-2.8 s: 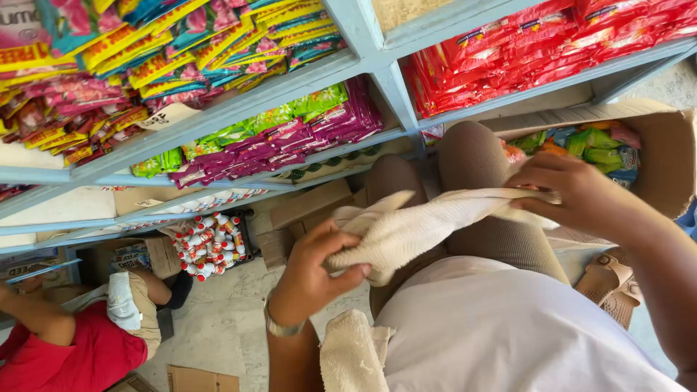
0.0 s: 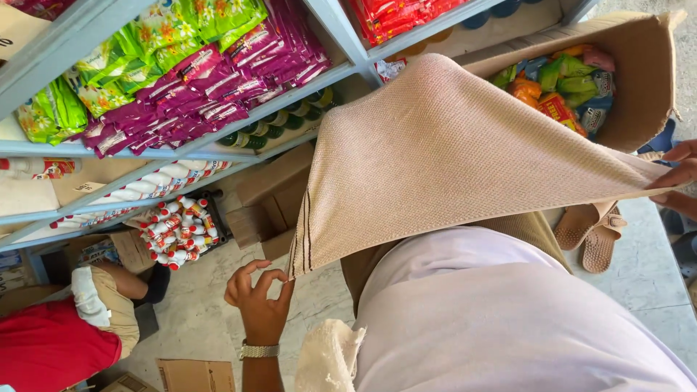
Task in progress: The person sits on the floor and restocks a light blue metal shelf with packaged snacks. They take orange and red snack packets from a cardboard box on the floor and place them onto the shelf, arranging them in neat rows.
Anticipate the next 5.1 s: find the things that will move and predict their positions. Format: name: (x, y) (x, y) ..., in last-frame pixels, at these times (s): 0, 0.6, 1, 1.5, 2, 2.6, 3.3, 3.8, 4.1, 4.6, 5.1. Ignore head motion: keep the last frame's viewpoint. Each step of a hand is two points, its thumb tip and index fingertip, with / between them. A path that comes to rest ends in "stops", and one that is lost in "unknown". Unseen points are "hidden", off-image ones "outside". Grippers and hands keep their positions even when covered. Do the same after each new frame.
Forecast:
beige woven towel: (446, 158) (438, 175) (436, 180) (430, 199) stops
orange Silka multipack: hidden (493, 100) (493, 100) (493, 100) (493, 100) (493, 100) (493, 88) (497, 85) (498, 88) (492, 94) (500, 95)
left hand: (291, 280)/(285, 283) (309, 322)/(301, 317) (312, 332)/(306, 314) (338, 240)/(326, 217) (434, 141)/(438, 124) (476, 102)/(487, 81) (485, 91)/(498, 67) (490, 88)/(504, 64) (490, 90)/(502, 68) (492, 91)/(503, 70) (488, 96)/(500, 74)

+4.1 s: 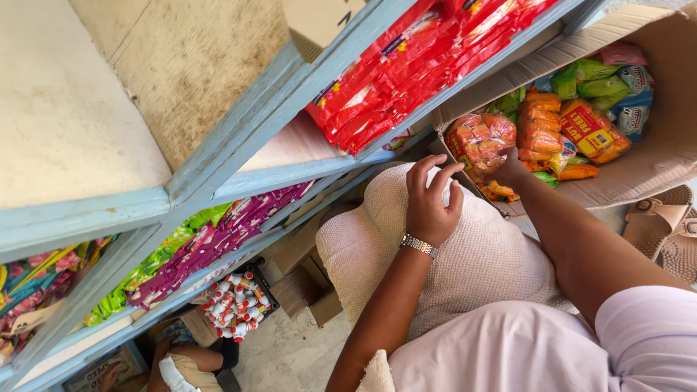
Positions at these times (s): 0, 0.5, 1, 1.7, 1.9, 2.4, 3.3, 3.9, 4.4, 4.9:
orange Silka multipack: (480, 140) (478, 142) (483, 151) (501, 181) (500, 186) (502, 184) (491, 184) (496, 190) (500, 191) (533, 213)
left hand: (456, 185)/(460, 166) (458, 183)/(463, 166) (457, 187)/(461, 169) (459, 194)/(465, 178) (459, 196)/(465, 179) (460, 192)/(466, 177) (459, 195)/(463, 178) (459, 193)/(463, 178) (462, 194)/(467, 179) (474, 190)/(465, 165)
right hand: (480, 180)/(502, 153) (465, 175)/(505, 154) (475, 181)/(510, 162) (501, 184)/(518, 176) (502, 190)/(523, 178) (500, 204)/(523, 175) (493, 203)/(511, 186) (492, 211)/(528, 180) (502, 199)/(523, 183) (535, 209)/(549, 185)

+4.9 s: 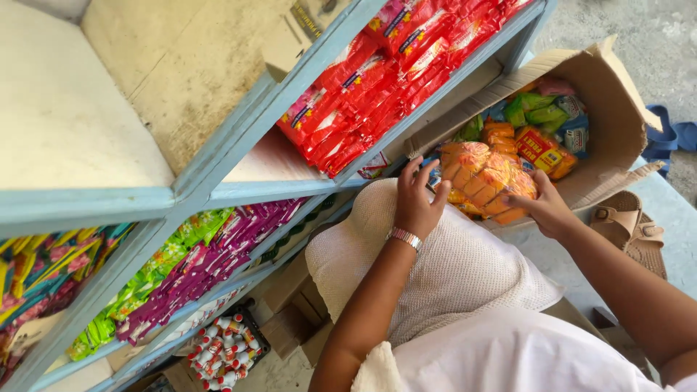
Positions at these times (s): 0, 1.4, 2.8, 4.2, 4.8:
orange Silka multipack: (486, 180) (476, 190) (213, 20) (99, 62) (97, 71)
left hand: (447, 184)/(436, 163) (444, 158)/(427, 117) outside (220, 107)/(110, 70) (230, 111)/(133, 90)
right hand: (508, 199)/(517, 177) (529, 238)/(528, 176) (266, 65)/outside (207, 54)/(164, 8) (185, 48)/(128, 2)

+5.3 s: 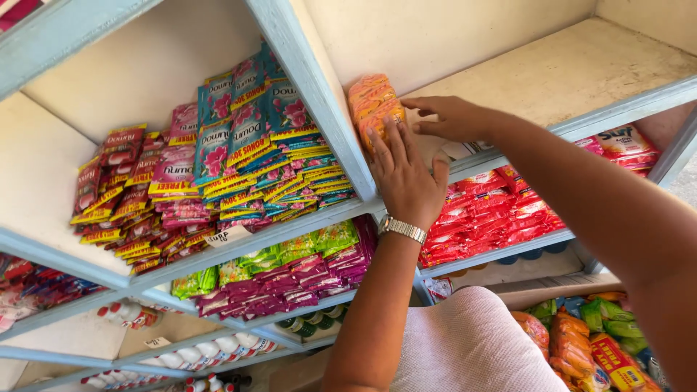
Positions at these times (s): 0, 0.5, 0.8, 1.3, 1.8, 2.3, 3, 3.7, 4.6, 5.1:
handwritten cardboard price tag: (470, 146) (490, 127) (518, 113) (515, 135) (498, 123) (509, 122) (515, 127) (519, 125) (474, 125) hidden
left hand: (438, 159)/(401, 124) (436, 157)/(430, 112) (454, 152)/(444, 117) (500, 147)/(494, 148) (488, 127)/(483, 111) (493, 137)/(491, 118) (492, 145)/(492, 132) (505, 153)/(486, 142) (478, 137)/(472, 128) unknown
right hand: (413, 121)/(404, 92) (483, 139)/(482, 121) (514, 104)/(510, 97) (525, 130)/(527, 121) (500, 113)/(481, 98) (546, 123)/(542, 102) (542, 133)/(538, 125) (542, 158)/(544, 117) unknown

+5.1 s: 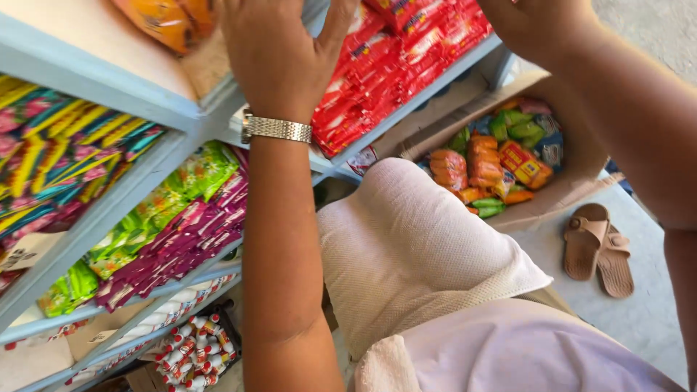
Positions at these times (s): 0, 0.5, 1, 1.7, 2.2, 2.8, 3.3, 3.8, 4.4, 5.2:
orange multipack with red and yellow promo label: (484, 161) (484, 161) (484, 161) (484, 161) (484, 161) (485, 151) (484, 157) (503, 182) (496, 178) (497, 174)

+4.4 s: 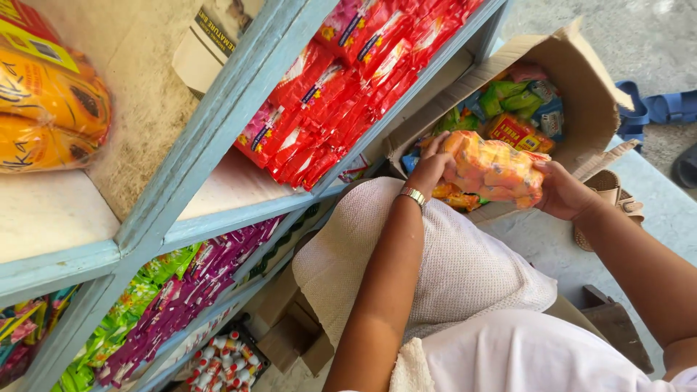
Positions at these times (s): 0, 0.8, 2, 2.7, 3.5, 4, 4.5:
orange multipack with red and yellow promo label: (492, 168) (492, 172) (469, 185) (449, 187) (438, 187) (433, 185) (445, 177)
left hand: (453, 159)/(447, 133) (459, 158)/(454, 153) (425, 200)/(412, 163) (415, 221)/(385, 175) (379, 215)/(362, 173) (372, 213)/(356, 174) (419, 255)/(350, 186)
right hand: (537, 162)/(513, 163) (542, 163)/(513, 161) (512, 217)/(490, 202) (487, 227)/(475, 215) (498, 251)/(485, 193) (497, 243)/(479, 196) (507, 237)/(482, 190)

